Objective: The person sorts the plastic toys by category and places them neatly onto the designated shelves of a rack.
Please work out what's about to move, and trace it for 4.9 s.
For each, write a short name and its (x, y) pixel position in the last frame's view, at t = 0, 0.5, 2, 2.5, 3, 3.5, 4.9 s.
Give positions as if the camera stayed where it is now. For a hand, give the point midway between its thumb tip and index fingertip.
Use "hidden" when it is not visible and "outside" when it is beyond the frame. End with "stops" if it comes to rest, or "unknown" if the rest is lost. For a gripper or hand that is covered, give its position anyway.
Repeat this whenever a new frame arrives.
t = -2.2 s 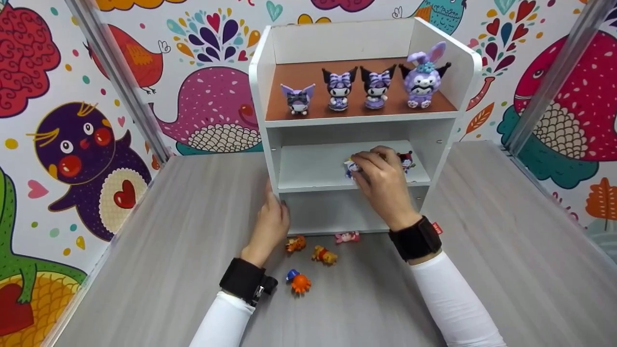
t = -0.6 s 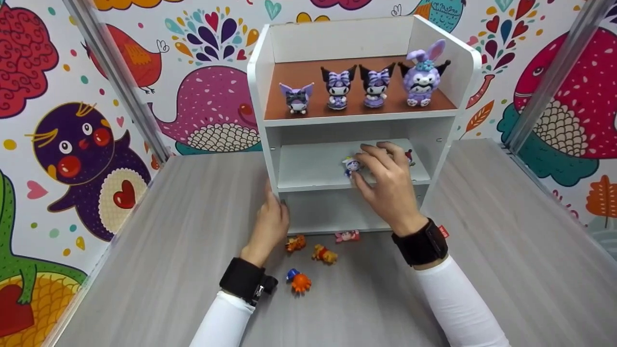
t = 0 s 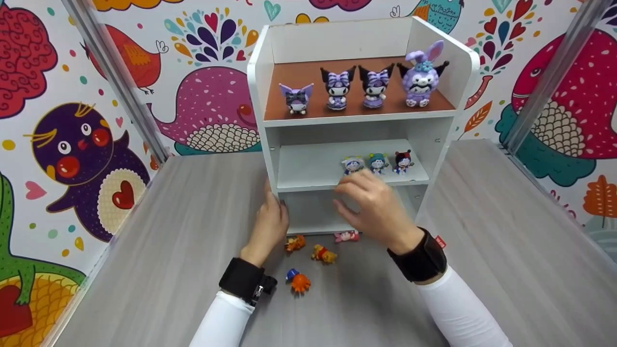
orange-maned blue figurine: (299, 281) (299, 281) (301, 286) (302, 283) (311, 247) (324, 200) (328, 167)
right hand: (334, 204) (304, 251) (302, 300) (298, 289) (304, 254) (317, 207) (327, 169)

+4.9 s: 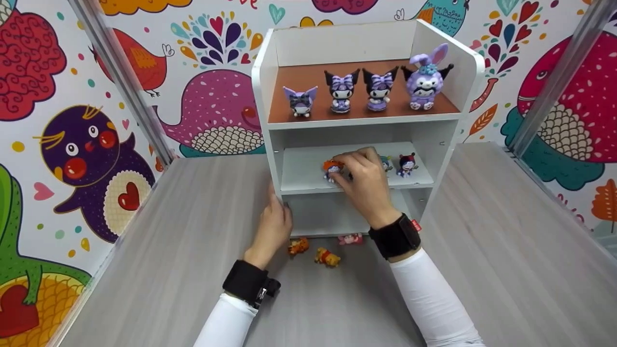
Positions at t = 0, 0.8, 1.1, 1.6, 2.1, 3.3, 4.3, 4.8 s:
right hand: (331, 171) (327, 172) (327, 171) (327, 171) (328, 171) (351, 217) (326, 263) (328, 258)

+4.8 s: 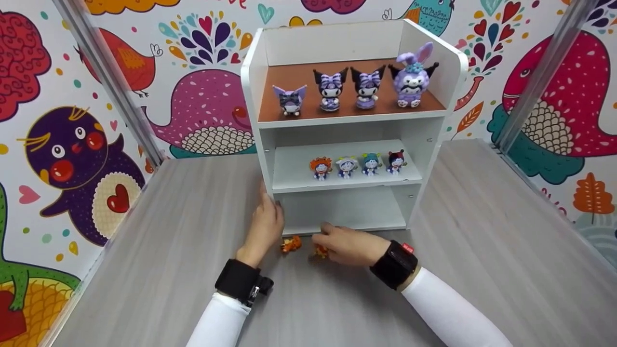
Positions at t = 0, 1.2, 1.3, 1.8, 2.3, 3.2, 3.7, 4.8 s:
yellow Winnie the Pooh figurine: (321, 252) (370, 204) (373, 207) (379, 213) (379, 215) (379, 214) (382, 209) (382, 209)
right hand: (321, 256) (367, 212) (371, 210) (376, 207) (377, 209) (377, 212) (346, 226) (334, 247)

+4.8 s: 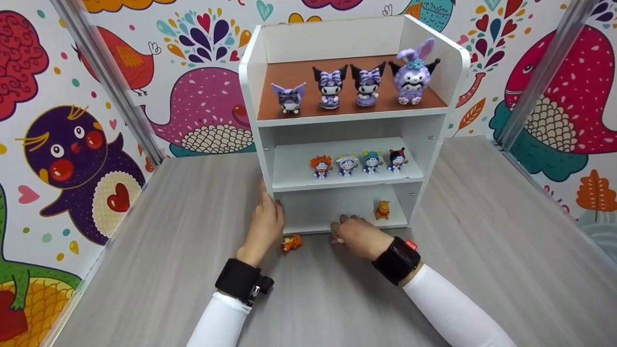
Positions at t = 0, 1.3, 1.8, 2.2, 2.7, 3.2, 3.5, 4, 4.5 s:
pink Piglet figurine: (336, 238) (341, 221) (350, 208) (358, 204) (358, 207) stops
right hand: (334, 246) (337, 230) (348, 217) (355, 215) (358, 217) (359, 219) (360, 218) (347, 213) (298, 251)

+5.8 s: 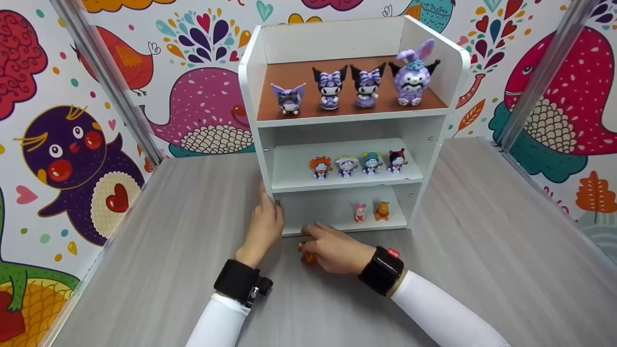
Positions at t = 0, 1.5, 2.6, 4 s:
orange Tigger figurine: (308, 255) (323, 225) (334, 212) (333, 215)
right hand: (306, 258) (319, 231) (332, 215) (331, 219)

